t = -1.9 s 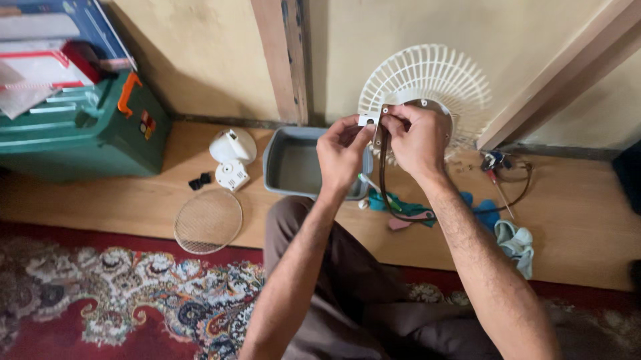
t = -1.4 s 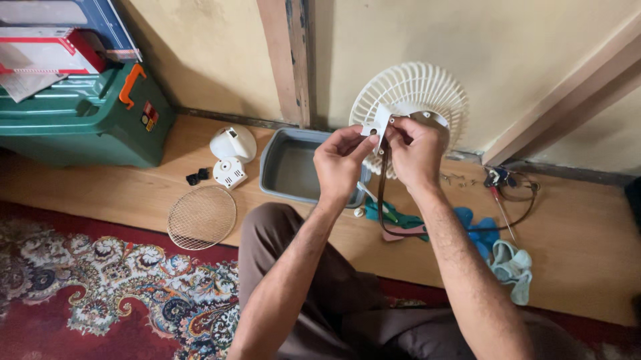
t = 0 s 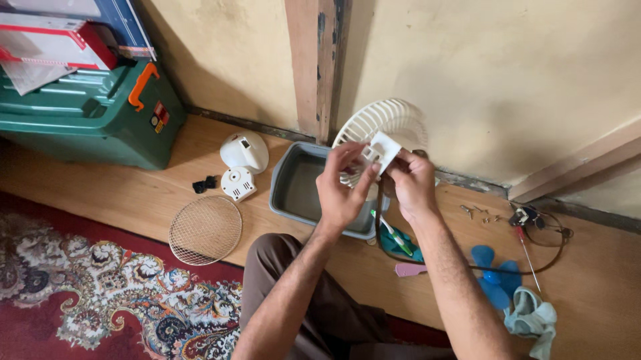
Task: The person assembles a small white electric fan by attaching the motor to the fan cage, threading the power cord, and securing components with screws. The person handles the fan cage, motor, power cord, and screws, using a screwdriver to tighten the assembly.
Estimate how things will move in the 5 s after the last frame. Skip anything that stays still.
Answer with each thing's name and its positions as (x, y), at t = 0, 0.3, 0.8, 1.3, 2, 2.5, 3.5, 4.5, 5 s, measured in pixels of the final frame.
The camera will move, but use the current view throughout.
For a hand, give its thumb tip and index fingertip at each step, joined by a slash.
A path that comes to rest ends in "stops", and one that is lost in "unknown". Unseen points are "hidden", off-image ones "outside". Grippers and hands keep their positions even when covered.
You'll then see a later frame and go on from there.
white plastic fan cage with motor housing: (382, 138) (374, 140) (392, 146) (391, 151) (375, 153) (386, 160) (390, 167) (406, 175) (412, 195)
dark brown power cord: (396, 258) (393, 265) (401, 273) (407, 275) (397, 276) (394, 281) (388, 282) (385, 280) (401, 282)
left hand: (375, 167)/(356, 147) (379, 181)/(357, 163) (388, 189)/(381, 188) (396, 189)/(385, 175) (394, 191)/(397, 176) (402, 200)/(406, 195) (406, 205)/(410, 199) (405, 204)/(409, 201) (419, 212)/(410, 196)
right hand: (384, 164)/(381, 151) (384, 179)/(385, 169) (399, 181)/(398, 163) (403, 188)/(401, 176) (420, 197)/(417, 188) (426, 207)/(419, 197) (419, 200)/(426, 197) (428, 201)/(426, 201) (447, 184)/(443, 185)

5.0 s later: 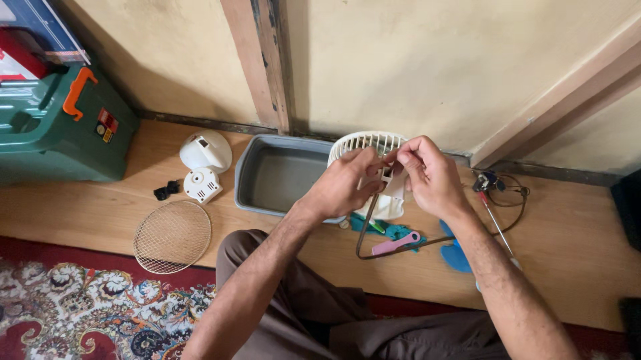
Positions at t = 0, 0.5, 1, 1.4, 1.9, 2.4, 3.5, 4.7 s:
white plastic fan cage with motor housing: (371, 170) (372, 180) (366, 179) (385, 200) (379, 199) (368, 213) stops
dark brown power cord: (369, 257) (371, 260) (369, 254) (365, 268) (361, 265) (354, 269) (352, 271) (348, 270)
left hand: (379, 186)/(368, 172) (386, 186)/(390, 169) (386, 209)/(385, 183) (377, 198)/(381, 189) (371, 199)/(376, 190) (373, 202)/(379, 192) (372, 202)/(377, 195) (369, 205)/(377, 201)
right hand: (402, 155)/(399, 157) (404, 144)/(400, 146) (408, 140)/(403, 146) (405, 147)/(398, 155) (393, 176)/(387, 167) (394, 173)/(388, 166) (412, 191)/(396, 180) (398, 194)/(392, 189)

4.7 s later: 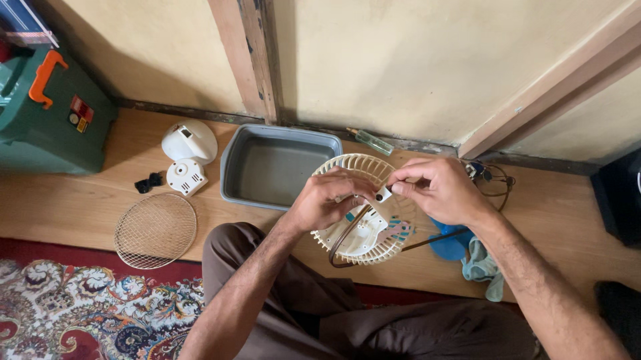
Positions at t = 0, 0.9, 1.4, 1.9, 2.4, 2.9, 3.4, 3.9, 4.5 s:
white plastic fan cage with motor housing: (363, 210) (364, 174) (357, 159) (357, 169) (375, 189) (376, 199) (375, 202) (372, 210) (363, 206)
dark brown power cord: (343, 266) (372, 264) (383, 267) (375, 266) (368, 269) (363, 272) (359, 270) stops
left hand: (364, 200)/(372, 196) (363, 175)/(362, 168) (366, 168)/(367, 174) (368, 177)/(365, 178) (372, 185)/(368, 184) (369, 189)/(366, 189) (363, 188)/(360, 187) (356, 191)/(353, 189) (356, 191)/(353, 189)
right hand: (393, 189)/(388, 183) (395, 170)/(397, 153) (383, 170)/(388, 159) (398, 167)/(386, 155) (413, 160)/(392, 157) (395, 173)/(388, 168) (395, 165)/(380, 165) (380, 177)/(373, 174) (370, 191)/(371, 173)

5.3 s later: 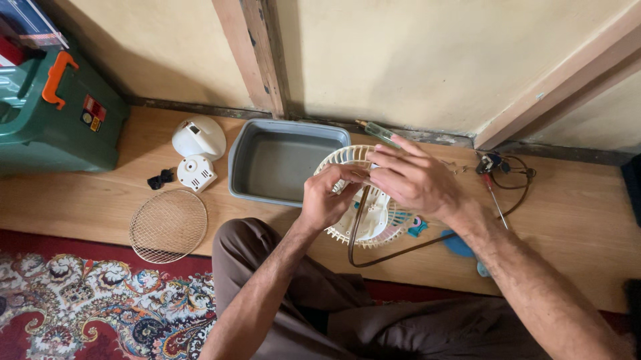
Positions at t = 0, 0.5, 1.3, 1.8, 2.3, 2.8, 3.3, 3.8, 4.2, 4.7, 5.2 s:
white plastic fan cage with motor housing: (365, 197) (357, 197) (346, 177) (339, 159) (332, 158) (343, 163) (331, 172) (345, 217) (336, 203) (345, 190) (376, 169)
dark brown power cord: (361, 265) (360, 267) (368, 262) (371, 253) (365, 248) (370, 256) (367, 257) (377, 278) (362, 281) (369, 280) (391, 264)
left hand: (361, 182)/(358, 179) (360, 180)/(359, 177) (357, 167)/(358, 168) (355, 164)/(357, 166) (353, 167)/(355, 167) (352, 168)/(357, 159) (357, 166)/(359, 154) (348, 186)/(350, 178) (347, 185)/(346, 181) (351, 184)/(349, 177) (340, 161)/(338, 153)
right hand: (373, 181)/(372, 176) (379, 169)/(371, 151) (377, 166)/(374, 155) (375, 162)/(380, 155) (365, 165)/(374, 151) (367, 166)/(380, 142) (365, 163)/(370, 140) (357, 181)/(353, 176) (353, 185)/(345, 182) (356, 183)/(357, 176) (350, 167)/(353, 166)

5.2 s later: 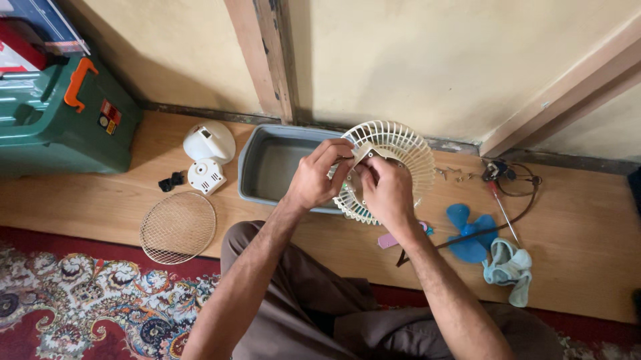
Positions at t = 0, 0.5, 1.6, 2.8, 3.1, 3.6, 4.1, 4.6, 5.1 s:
white plastic fan cage with motor housing: (385, 170) (400, 164) (419, 159) (452, 142) (432, 129) (416, 109) (403, 113) (418, 108) (415, 116)
dark brown power cord: (399, 264) (389, 259) (384, 261) (395, 261) (394, 261) (395, 254) (389, 247) (395, 248) (398, 246)
left hand: (350, 162)/(348, 153) (355, 163)/(354, 156) (368, 173)/(367, 164) (372, 163)/(367, 157) (368, 170)/(368, 166) (383, 179)/(383, 172) (360, 167)/(355, 163) (387, 158)/(368, 169) (389, 157)/(378, 172)
right hand: (359, 167)/(362, 167) (367, 163)/(373, 169) (382, 167)/(382, 172) (390, 157)/(393, 149) (393, 158)/(390, 158) (395, 145)/(394, 154) (395, 139)/(394, 158) (399, 137)/(406, 140) (404, 138)/(405, 150)

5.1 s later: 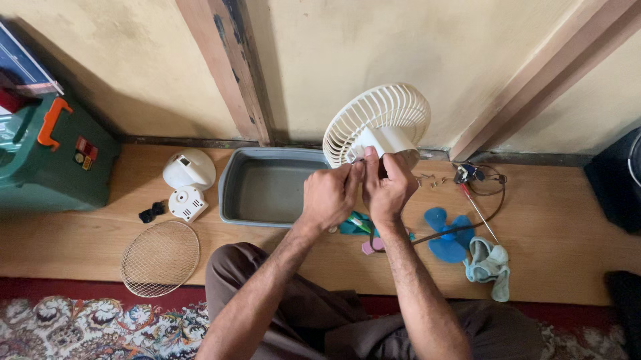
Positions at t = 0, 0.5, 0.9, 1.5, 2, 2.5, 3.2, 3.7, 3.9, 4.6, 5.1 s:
white plastic fan cage with motor housing: (379, 128) (394, 130) (412, 125) (445, 119) (509, 110) (535, 113) (563, 127) (559, 147) (543, 147) (541, 135) (528, 138)
dark brown power cord: (378, 250) (411, 214) (408, 205) (457, 151) (506, 149) (527, 158) (529, 165) (513, 178) (507, 186) (469, 207) (463, 211)
left hand: (360, 168)/(353, 182) (361, 180)/(355, 196) (365, 199)/(357, 216) (381, 215)/(376, 226) (396, 187)/(388, 180) (458, 156)/(450, 141) (481, 167)/(489, 156) (484, 179)/(489, 179) (479, 177)/(485, 183) (477, 181)/(483, 179) (467, 183)/(475, 181)
right hand: (371, 149)/(374, 160) (382, 149)/(386, 166) (397, 149)/(403, 167) (427, 142)/(434, 162) (460, 136)/(469, 133) (469, 145)/(481, 144) (524, 182)/(521, 163) (526, 185)/(525, 175) (522, 190)/(516, 183) (512, 194)/(503, 178) (486, 195)/(485, 178)

